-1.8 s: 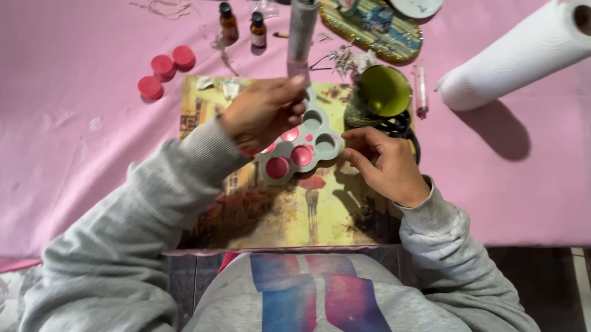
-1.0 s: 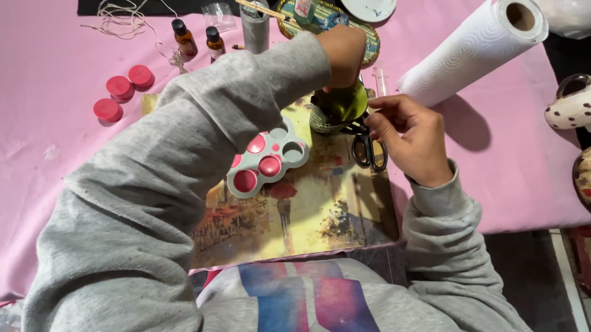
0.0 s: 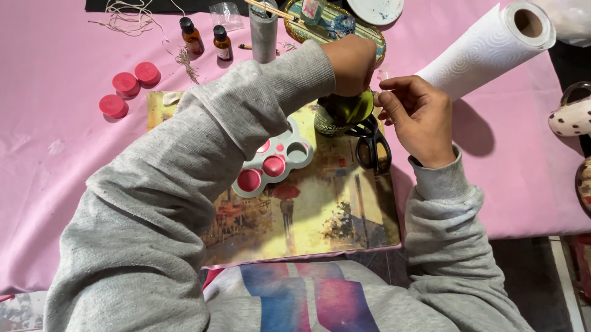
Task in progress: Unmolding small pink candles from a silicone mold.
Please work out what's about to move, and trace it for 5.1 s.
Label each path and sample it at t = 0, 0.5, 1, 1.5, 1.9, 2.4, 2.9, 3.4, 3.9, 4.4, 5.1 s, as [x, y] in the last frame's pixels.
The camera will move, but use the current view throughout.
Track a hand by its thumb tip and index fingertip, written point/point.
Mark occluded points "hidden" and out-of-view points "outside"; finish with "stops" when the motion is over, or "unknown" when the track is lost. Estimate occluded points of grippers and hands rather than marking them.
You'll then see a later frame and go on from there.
left hand: [361, 82]/[358, 83] [355, 84]/[364, 85] [357, 80]/[362, 81] [358, 80]/[362, 83] [358, 81]/[361, 83] [354, 81]/[360, 85] [355, 82]/[365, 88] [277, 68]/[269, 69] [298, 149]/[299, 144] [299, 150]/[302, 143] [302, 149]/[297, 149]
right hand: [379, 96]/[383, 84] [379, 95]/[383, 83] [379, 95]/[381, 83] [382, 92]/[385, 81] [382, 91]/[385, 81] [382, 91]/[386, 79] [382, 90]/[385, 81] [335, 161]/[332, 149] [310, 148]/[310, 141] [308, 150]/[309, 143] [304, 144]/[310, 142]

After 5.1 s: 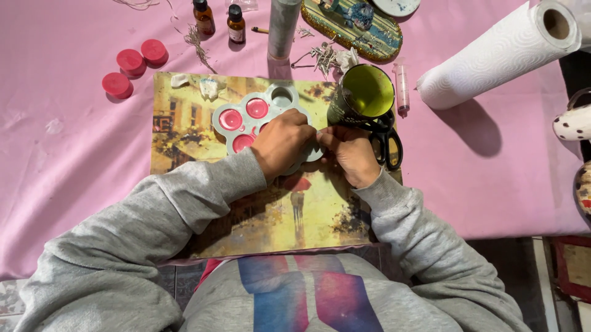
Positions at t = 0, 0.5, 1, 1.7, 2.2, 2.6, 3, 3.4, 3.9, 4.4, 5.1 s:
left hand: [313, 141]/[307, 141] [314, 141]/[305, 140] [331, 119]/[325, 121] [371, 75]/[363, 77] [368, 75]/[365, 80] [363, 70]/[362, 80] [368, 76]/[364, 83] [382, 78]/[372, 83] [387, 88]/[367, 96] [384, 91]/[371, 98] [367, 79]/[362, 89]
right hand: [315, 137]/[320, 135] [318, 141]/[322, 139] [338, 140]/[335, 138] [385, 79]/[382, 70] [382, 82]/[381, 74] [393, 82]/[384, 75] [385, 83]/[383, 79] [387, 76]/[383, 69] [384, 76]/[382, 71] [388, 76]/[383, 69] [395, 83]/[386, 79]

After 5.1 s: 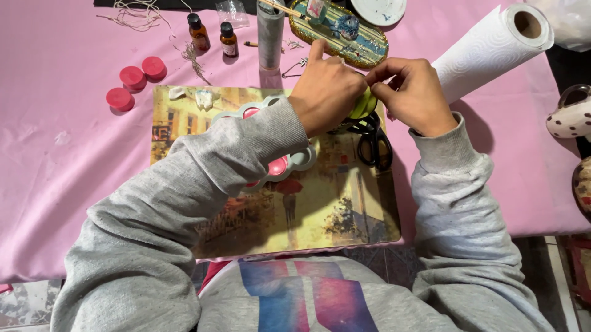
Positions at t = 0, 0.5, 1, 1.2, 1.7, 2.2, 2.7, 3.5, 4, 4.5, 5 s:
left hand: [350, 87]/[346, 97] [360, 74]/[352, 75] [359, 78]/[360, 77] [349, 73]/[348, 85] [357, 77]/[355, 83] [356, 77]/[357, 81] [248, 123]/[243, 110] [281, 165]/[255, 105] [277, 165]/[256, 106] [282, 167]/[255, 104] [283, 167]/[254, 102]
right hand: [377, 90]/[369, 86] [366, 93]/[366, 88] [372, 85]/[370, 72] [378, 84]/[382, 71] [384, 81]/[386, 74] [379, 91]/[381, 83] [306, 150]/[303, 138] [268, 139]/[272, 130] [268, 135]/[270, 130] [281, 135]/[282, 134] [357, 85]/[356, 86]

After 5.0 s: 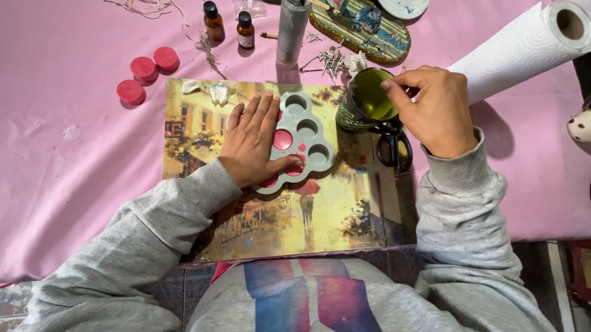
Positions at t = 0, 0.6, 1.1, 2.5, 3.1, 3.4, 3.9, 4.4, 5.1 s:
gray silicone mold: [284, 143] [283, 144] [286, 145] [288, 148] [288, 148] [288, 148] [287, 148] [289, 148] [290, 154]
left hand: [302, 166]/[276, 97] [257, 113]/[255, 105] [271, 111]/[269, 106] [270, 111]/[268, 107] [270, 111]/[270, 106] [270, 111]/[270, 107] [269, 112]/[269, 107] [272, 109]/[271, 100] [273, 120]/[269, 116]
right hand: [388, 85]/[386, 86] [344, 117]/[345, 117] [293, 116]/[297, 100] [380, 92]/[382, 96] [379, 96]/[373, 94] [374, 96]/[379, 93] [378, 99]/[369, 93] [321, 146]/[317, 143] [296, 125]/[303, 117]

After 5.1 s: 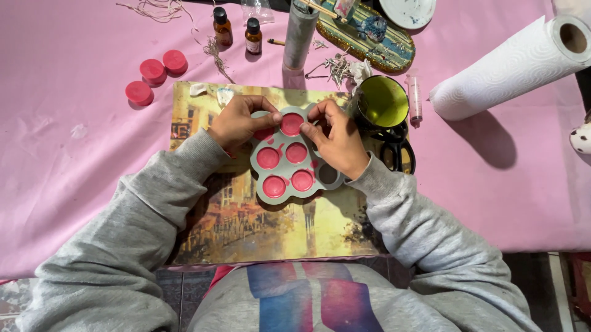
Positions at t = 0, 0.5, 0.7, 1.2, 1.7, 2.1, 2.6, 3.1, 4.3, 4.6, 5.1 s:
gray silicone mold: [296, 154] [292, 153] [292, 154] [292, 156] [291, 156] [289, 155] [288, 154] [307, 141] [295, 163] stops
left hand: [281, 120]/[277, 116] [276, 114]/[272, 114] [277, 117]/[273, 115] [275, 118]/[271, 117] [275, 116]/[272, 116] [273, 139]/[267, 114] [266, 153]/[297, 142] [285, 150]/[291, 158] [285, 146]/[276, 144] stops
right hand: [303, 125]/[310, 118] [298, 124]/[310, 105] [297, 126]/[291, 105] [298, 129]/[292, 115] [300, 126]/[294, 120] [314, 148]/[307, 132] [305, 154]/[291, 140] [344, 154]/[328, 138] [309, 118]/[315, 104] [285, 99]/[298, 97] [294, 73]/[287, 83]

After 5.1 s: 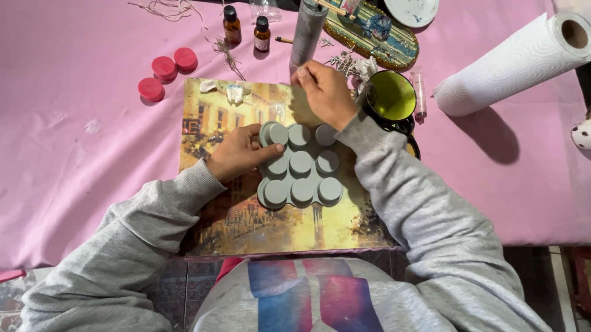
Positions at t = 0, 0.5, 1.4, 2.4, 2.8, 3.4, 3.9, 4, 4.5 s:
small pink candle: hidden hidden hidden hidden [276, 115] [261, 121] [252, 119] [256, 114] [265, 116]
left hand: [291, 146]/[281, 144] [281, 142]/[273, 143] [288, 139]/[279, 125] [279, 127]/[276, 120] [284, 129]/[289, 114] [266, 114]/[273, 111] [263, 140]/[261, 112] [265, 137]/[265, 107] [273, 135]/[272, 107]
right hand: [300, 71]/[293, 82] [273, 76]/[262, 87] [285, 123]/[285, 123] [283, 122]/[286, 120] [290, 118]/[287, 118] [295, 112]/[293, 114] [296, 112]/[294, 113] [290, 113]/[292, 112] [283, 132]/[265, 103]

